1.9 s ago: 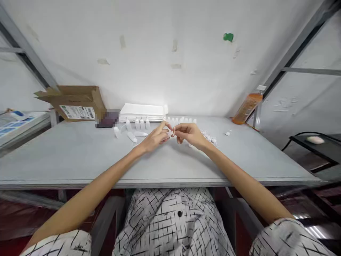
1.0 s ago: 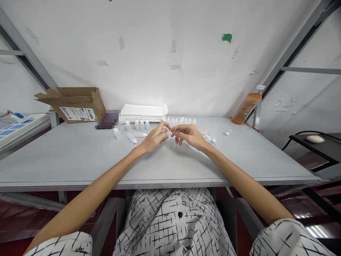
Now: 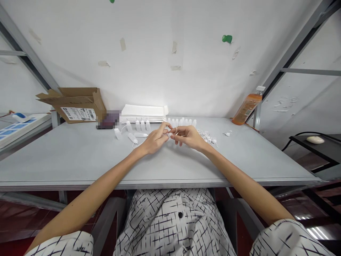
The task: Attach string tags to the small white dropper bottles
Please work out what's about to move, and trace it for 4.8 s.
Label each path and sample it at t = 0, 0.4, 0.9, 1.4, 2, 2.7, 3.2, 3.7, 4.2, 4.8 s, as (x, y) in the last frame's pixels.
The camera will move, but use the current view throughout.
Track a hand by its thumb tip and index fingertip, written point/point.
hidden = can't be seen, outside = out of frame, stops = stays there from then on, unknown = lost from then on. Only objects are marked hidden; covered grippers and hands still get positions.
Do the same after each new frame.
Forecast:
left hand: (168, 137)/(172, 131) (168, 136)/(172, 130) (168, 136)/(172, 130) (173, 133)/(171, 133) (172, 131)/(169, 135) (169, 131)/(170, 138) (173, 135)/(174, 135) (171, 134)/(175, 134) (173, 133)/(172, 139) (171, 132)/(164, 139)
right hand: (169, 137)/(169, 137) (170, 136)/(170, 136) (170, 136)/(173, 134) (170, 136)/(173, 136) (171, 135)/(170, 134) (173, 133)/(174, 134) (176, 133)/(175, 134) (175, 133)/(174, 134) (172, 135)/(173, 136) (170, 137)/(169, 136)

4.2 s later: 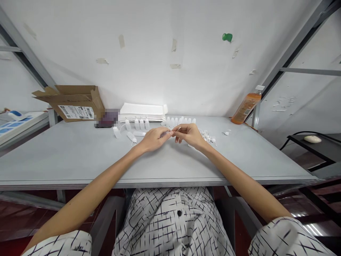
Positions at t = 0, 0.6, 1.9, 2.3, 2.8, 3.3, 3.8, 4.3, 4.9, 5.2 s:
left hand: (172, 132)/(171, 137) (171, 131)/(164, 137) (173, 134)/(168, 140) (172, 131)/(172, 139) (172, 131)/(170, 138) (171, 131)/(168, 138) (168, 135)/(169, 132) (168, 135)/(168, 132) (171, 137)/(169, 134) (167, 127)/(166, 130)
right hand: (171, 134)/(172, 135) (169, 136)/(169, 134) (169, 138)/(169, 137) (169, 136)/(169, 134) (169, 135)/(169, 134) (169, 136)/(168, 133) (170, 137)/(172, 139) (170, 138)/(173, 141) (168, 140)/(172, 142) (168, 134)/(169, 134)

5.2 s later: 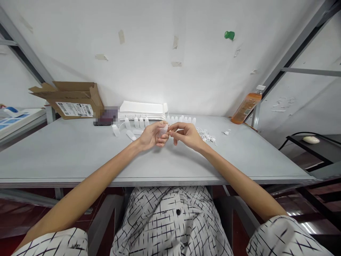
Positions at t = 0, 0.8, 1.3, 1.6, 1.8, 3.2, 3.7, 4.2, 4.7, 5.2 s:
left hand: (167, 125)/(166, 129) (171, 123)/(166, 129) (166, 128)/(164, 130) (164, 131)/(164, 130) (166, 131)/(166, 130) (168, 129)/(167, 134) (165, 132)/(168, 131) stops

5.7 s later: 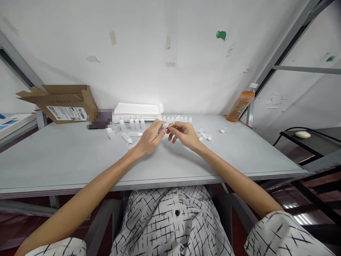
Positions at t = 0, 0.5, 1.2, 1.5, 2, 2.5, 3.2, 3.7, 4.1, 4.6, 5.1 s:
small translucent white dropper bottle: (163, 127) (164, 129) (165, 131) (166, 134) (166, 134) (164, 130) (162, 131) (162, 131) (165, 136) stops
thin white string tag: (168, 125) (168, 127) (169, 130) (169, 132) hidden hidden hidden hidden hidden hidden hidden
small white dropper cap: hidden hidden hidden hidden hidden (186, 143) (187, 143) (183, 131) (172, 136) (170, 135) (168, 135)
left hand: (164, 129)/(168, 129) (167, 131)/(166, 130) (168, 132)/(169, 134) (168, 134)/(169, 138) (168, 136)/(167, 139) (166, 133)/(169, 128) (164, 133)/(166, 131) (165, 133)/(166, 131) (168, 137)/(169, 135) (168, 136)/(169, 135) (168, 137)/(166, 142)
right hand: (167, 128)/(166, 131) (169, 128)/(166, 129) (169, 132)/(167, 130) (169, 134)/(167, 131) (169, 136)/(168, 132) (184, 121)/(182, 120) (190, 143)/(184, 142) (184, 133)/(182, 132) (173, 138)/(172, 136) (172, 136)/(168, 135) (171, 135)/(168, 137)

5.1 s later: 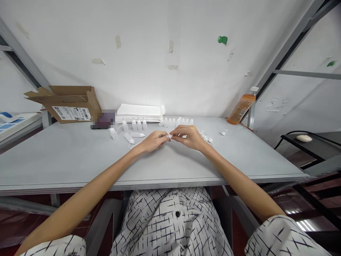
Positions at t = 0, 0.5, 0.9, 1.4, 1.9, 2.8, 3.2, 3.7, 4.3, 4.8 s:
left hand: (170, 138)/(168, 143) (169, 139)/(168, 144) (168, 139)/(167, 145) (169, 136)/(164, 141) (172, 140)/(173, 137) (168, 139)/(170, 137) stops
right hand: (172, 136)/(169, 138) (171, 139)/(165, 137) (168, 139)/(166, 139) (170, 133)/(172, 139) (171, 130)/(179, 141) (170, 136)/(171, 138) (170, 139)/(171, 141) (169, 137)/(170, 138) (170, 138)/(170, 137) (170, 135)/(176, 143)

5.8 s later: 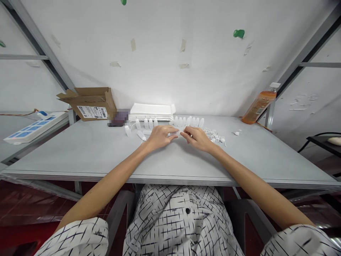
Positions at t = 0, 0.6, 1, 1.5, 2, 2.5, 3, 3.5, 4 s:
left hand: (177, 135)/(179, 133) (180, 134)/(182, 136) (183, 133)/(181, 138) (181, 136)/(177, 142) (181, 134)/(181, 133) (180, 137)/(180, 138) (182, 132)/(178, 134) (181, 131)/(180, 132) (180, 130)/(177, 135)
right hand: (181, 133)/(186, 139) (182, 127)/(188, 140) (183, 127)/(187, 138) (182, 130)/(192, 139) (184, 126)/(188, 137) (182, 134)/(186, 140) (189, 120)/(191, 130) (186, 127)/(185, 129) (188, 125)/(186, 127)

